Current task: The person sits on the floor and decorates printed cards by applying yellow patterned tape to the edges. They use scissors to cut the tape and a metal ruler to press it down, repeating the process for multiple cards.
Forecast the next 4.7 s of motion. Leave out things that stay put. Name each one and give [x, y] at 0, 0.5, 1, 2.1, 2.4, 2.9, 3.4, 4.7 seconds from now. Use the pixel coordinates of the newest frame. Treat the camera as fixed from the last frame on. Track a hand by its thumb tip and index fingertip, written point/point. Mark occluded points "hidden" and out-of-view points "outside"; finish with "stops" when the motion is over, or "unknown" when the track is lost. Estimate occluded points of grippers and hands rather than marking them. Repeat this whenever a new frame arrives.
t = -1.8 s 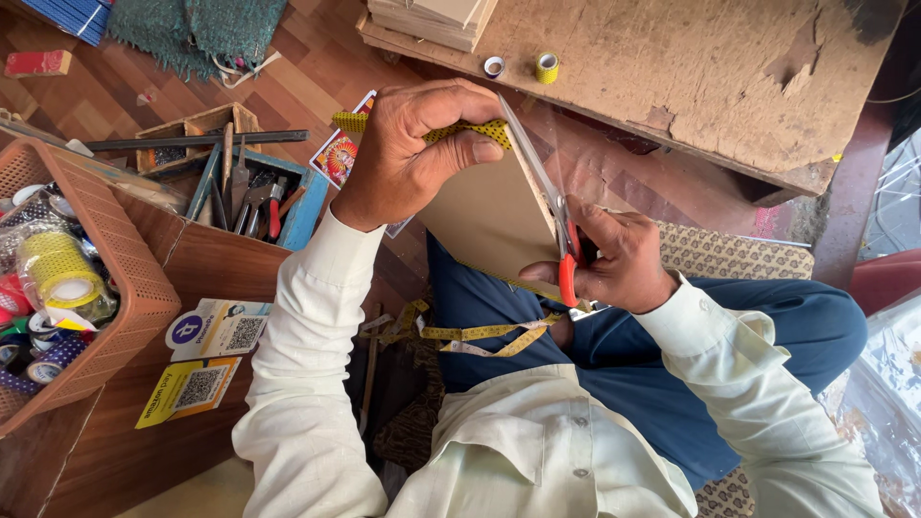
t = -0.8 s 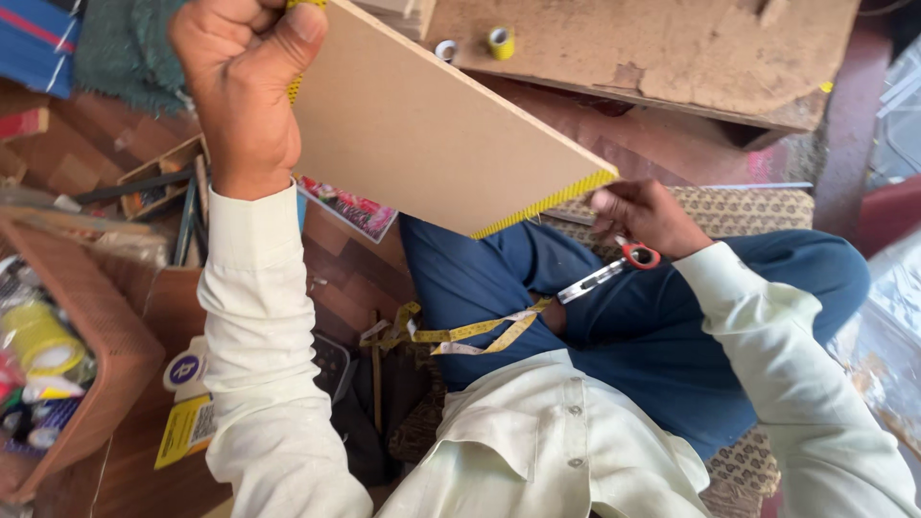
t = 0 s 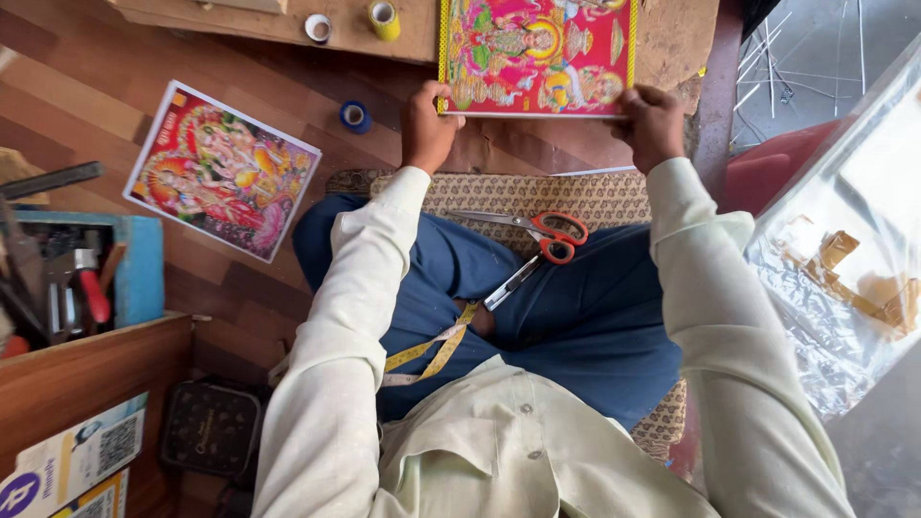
printed deity picture board with yellow taped edges: [537, 43] [524, 55] [526, 73] stops
yellow dotted tape roll: [384, 19] [387, 22] [389, 25] [520, 162] [517, 159] [420, 128] [418, 111] [420, 116]
left hand: [460, 117]/[448, 87] [455, 115]/[443, 86] [403, 47]/[386, 19] [518, 177]/[516, 161] [533, 179]/[522, 169] [448, 142]/[420, 148] [438, 122]/[431, 125] [448, 122]/[437, 123]
right hand: [630, 83]/[621, 86] [611, 116]/[626, 95] [622, 108]/[639, 90] [539, 164]/[537, 156] [536, 158]/[540, 161] [633, 103]/[637, 116] [634, 107]/[634, 121] [641, 103]/[646, 117]

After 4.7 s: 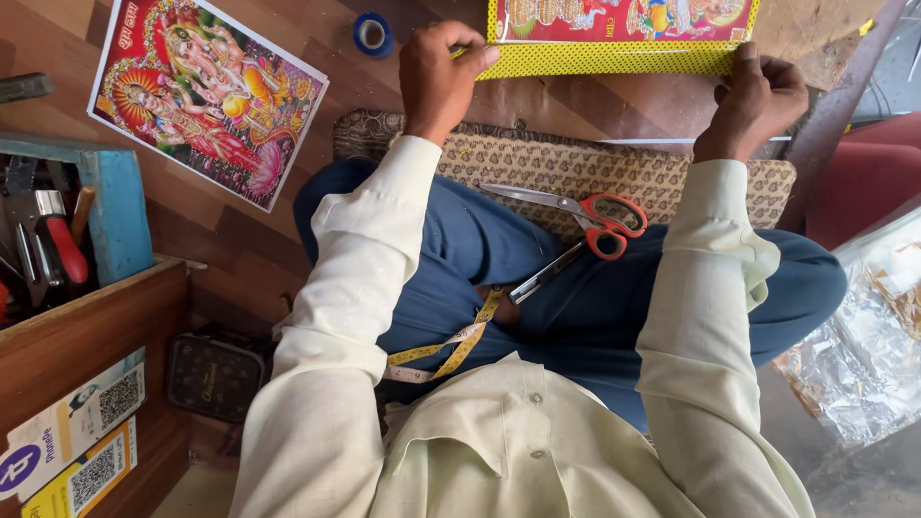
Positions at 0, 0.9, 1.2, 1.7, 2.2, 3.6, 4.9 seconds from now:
orange-handled scissors: [580, 210] [580, 210] [580, 210] [580, 210] [580, 210] [524, 173] [541, 194]
yellow dotted tape roll: [463, 56] [466, 45] [471, 60] [475, 55] [474, 56] [498, 61] hidden
left hand: [494, 50]/[480, 48] [493, 36]/[481, 37] [489, 36]/[485, 37] [491, 34]/[490, 34] [492, 36]/[490, 32] [514, 31]/[508, 43] unknown
right hand: [750, 44]/[751, 65] [751, 43]/[753, 65] [751, 46]/[773, 50] [547, 80]/[539, 39] [700, 93]/[725, 23] [519, 190]/[507, 185] [619, 81]/[603, 67]

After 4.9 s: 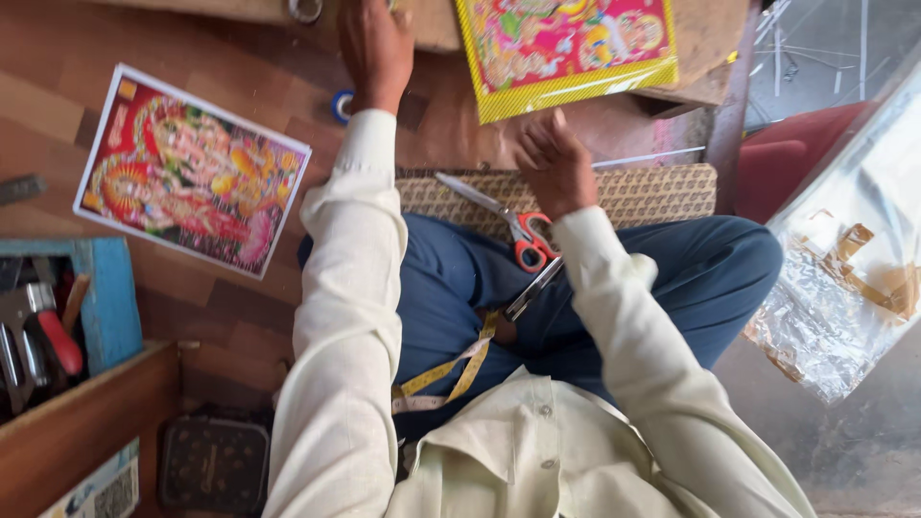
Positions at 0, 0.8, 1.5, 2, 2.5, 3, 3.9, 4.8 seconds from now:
printed deity picture board with yellow taped edges: [567, 40] [625, 26] [545, 99] [541, 120] [538, 133] [542, 129] [521, 138] [540, 127]
right hand: [558, 119]/[542, 112] [667, 139]/[668, 110] [636, 91]/[646, 67] [658, 89]/[666, 99] [662, 93]/[662, 108] [668, 87]/[659, 105] [536, 123]/[537, 108] [542, 108]/[537, 93]

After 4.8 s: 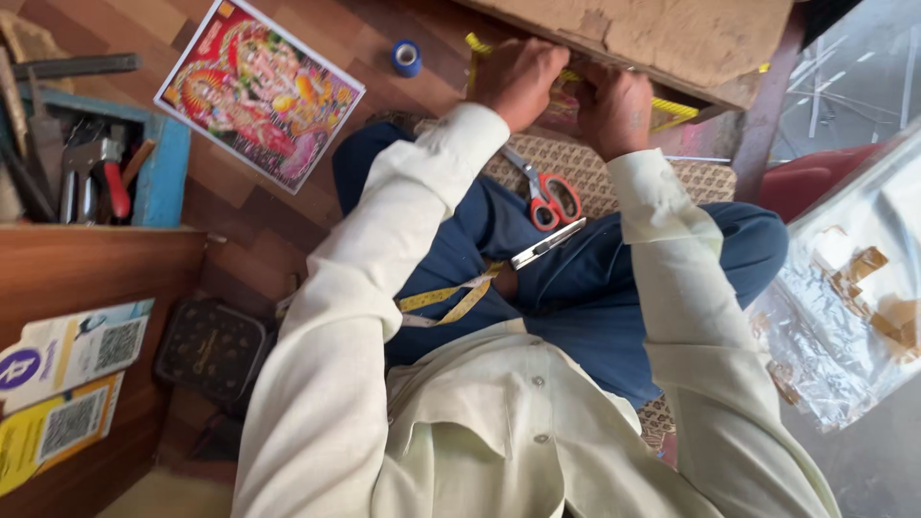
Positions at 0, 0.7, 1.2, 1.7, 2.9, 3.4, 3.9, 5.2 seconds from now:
printed deity picture board with yellow taped edges: [573, 95] [551, 91] [553, 92] [556, 86] [574, 91] [605, 86] [592, 90] outside
left hand: [542, 73]/[551, 68] [502, 50]/[487, 14] [537, 53]/[473, 31] [471, 13]/[491, 20] [474, 21]/[481, 30] [495, 38]/[474, 35] [487, 29]/[482, 18] [507, 55]/[506, 59]
right hand: [578, 87]/[576, 72] [582, 70]/[583, 57] [579, 69]/[582, 55] [576, 76]/[577, 58] [631, 96]/[631, 85] [649, 76]/[709, 82] [714, 70]/[681, 64] [663, 90]/[654, 87]

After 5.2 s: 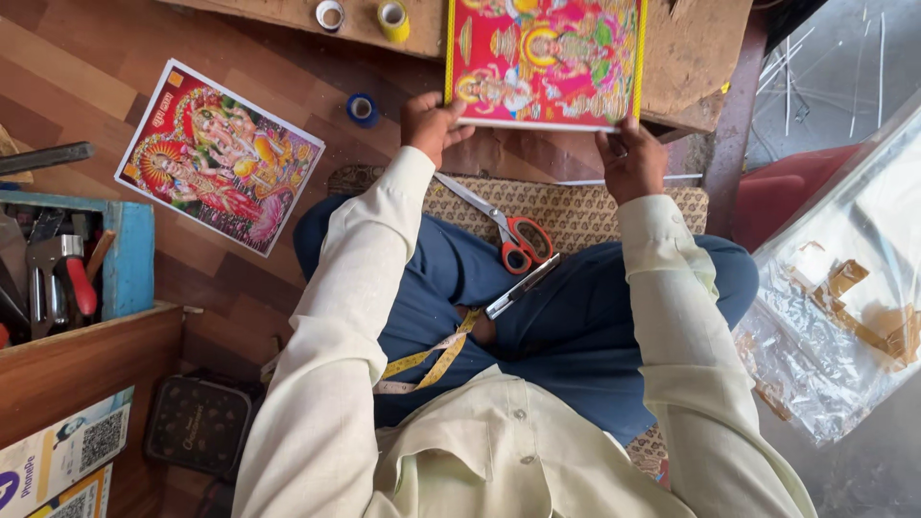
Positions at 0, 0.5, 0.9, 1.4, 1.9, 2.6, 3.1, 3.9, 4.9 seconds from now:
printed deity picture board with yellow taped edges: [544, 55] [546, 87] stops
yellow dotted tape roll: [393, 20] [396, 24] [508, 115] [529, 174] [534, 165] [424, 131] [424, 129] [428, 133] [436, 131]
left hand: [466, 92]/[466, 93] [411, 42]/[397, 2] [490, 129]/[487, 105] [519, 184]/[521, 169] [543, 181]/[522, 172] [450, 130]/[429, 130] [447, 129]/[439, 129] [450, 132]/[440, 128] [451, 122]/[444, 126]
right hand: [628, 111]/[619, 108] [616, 117]/[612, 114] [579, 141]/[568, 130] [549, 171]/[544, 162] [558, 153]/[559, 156] [642, 130]/[637, 141] [642, 131]/[638, 143] [642, 125]/[645, 134] [648, 127]/[647, 128]

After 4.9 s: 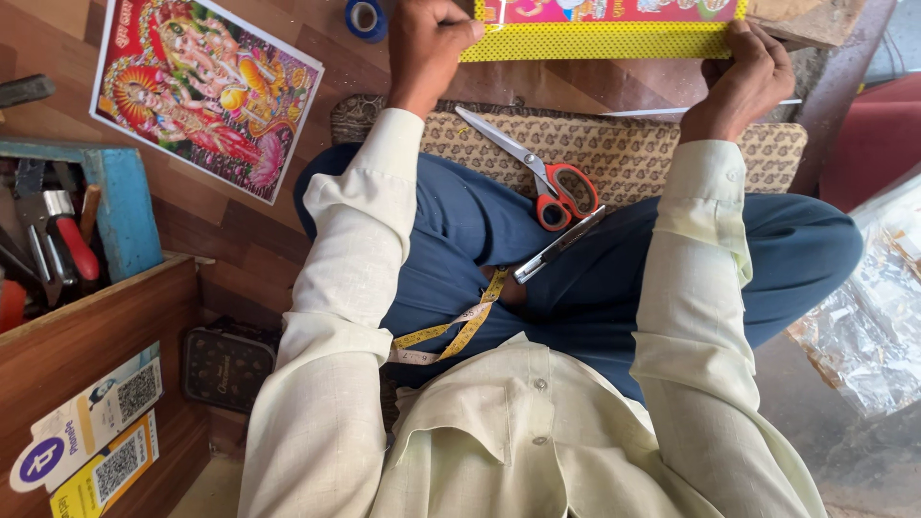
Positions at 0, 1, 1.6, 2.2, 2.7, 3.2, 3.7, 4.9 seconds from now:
printed deity picture board with yellow taped edges: [607, 14] [607, 14] [607, 14] [607, 14] [607, 14] [607, 14] [607, 14] outside
orange-handled scissors: [541, 171] [541, 171] [541, 171] [522, 187] [505, 120] [507, 128] [539, 166] [540, 169]
yellow dotted tape roll: [460, 40] [462, 44] [468, 39] [488, 39] [487, 39] [487, 42] outside outside
left hand: [479, 24]/[471, 29] [479, 26]/[480, 26] [485, 6]/[486, 17] [506, 6]/[500, 21] [502, 12]/[502, 21] [495, 14]/[501, 21] outside outside
right hand: [742, 26]/[740, 27] [611, 84]/[647, 15] [639, 112]/[647, 97] [522, 204]/[517, 199] [506, 140]/[497, 131] [496, 151]/[498, 128] [551, 177]/[569, 133] outside

